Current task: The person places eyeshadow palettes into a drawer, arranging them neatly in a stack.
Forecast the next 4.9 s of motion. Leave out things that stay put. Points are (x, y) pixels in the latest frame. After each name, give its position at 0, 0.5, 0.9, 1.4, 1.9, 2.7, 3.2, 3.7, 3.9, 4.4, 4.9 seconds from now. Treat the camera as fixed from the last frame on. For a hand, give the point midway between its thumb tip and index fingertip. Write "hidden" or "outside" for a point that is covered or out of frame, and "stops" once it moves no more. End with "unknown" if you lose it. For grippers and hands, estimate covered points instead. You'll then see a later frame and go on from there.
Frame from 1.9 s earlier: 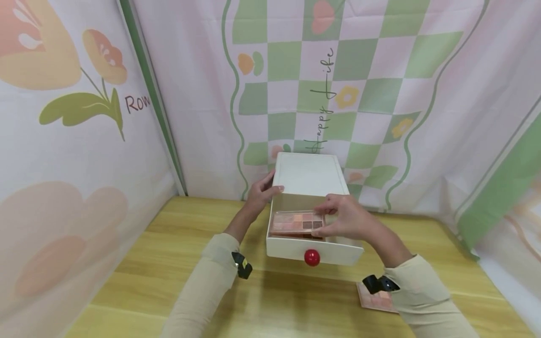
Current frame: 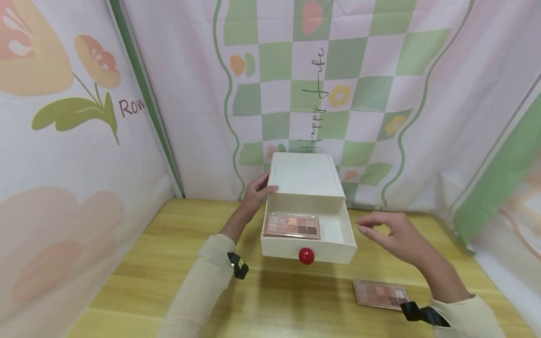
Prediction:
pink eyeshadow palette: (381, 295) (381, 295) (381, 295) (381, 295) (381, 294) (383, 296) (382, 295) (382, 293) (382, 293) (380, 291) (380, 282)
right hand: (369, 228) (391, 250) (400, 270) (401, 290) (408, 295) (408, 298) (408, 299) (407, 299) (407, 298) (405, 297) (407, 287)

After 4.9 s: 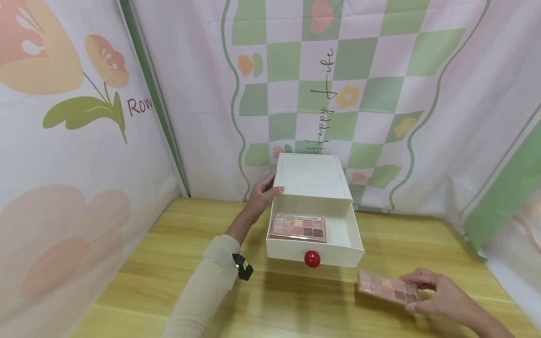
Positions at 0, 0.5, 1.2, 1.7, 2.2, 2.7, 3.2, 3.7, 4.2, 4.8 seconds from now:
pink eyeshadow palette: (388, 288) (393, 282) (396, 272) (398, 263) (399, 258) (399, 251) (399, 243) (396, 234) (386, 227) (360, 221)
right hand: (415, 292) (420, 286) (424, 276) (428, 268) (427, 262) (428, 256) (430, 249) (427, 241) (415, 234) (387, 226)

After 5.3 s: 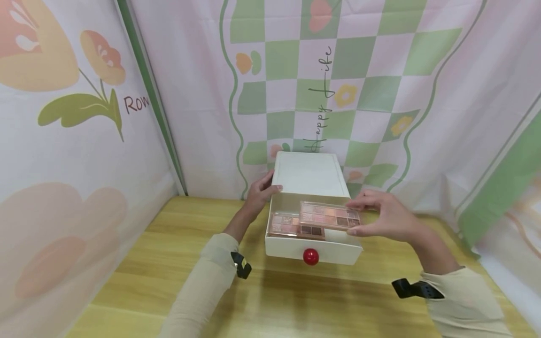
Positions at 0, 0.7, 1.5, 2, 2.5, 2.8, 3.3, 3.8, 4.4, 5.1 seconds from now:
pink eyeshadow palette: (330, 216) (305, 221) (299, 222) stops
right hand: (357, 220) (331, 225) (323, 227) (326, 223) (339, 218) (347, 227) (351, 256) (340, 277) (320, 273) (317, 256)

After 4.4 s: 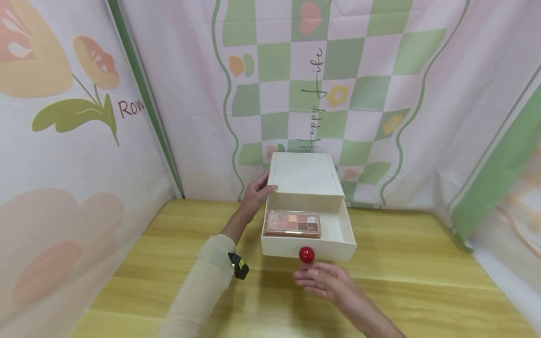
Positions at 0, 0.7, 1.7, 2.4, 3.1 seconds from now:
pink eyeshadow palette: (293, 223) (293, 223) (293, 214) (293, 201) hidden
white drawer with red knob: (308, 231) (308, 231) (307, 222) (305, 209) (304, 205)
right hand: (314, 271) (312, 254) (312, 242) (312, 224) (310, 209)

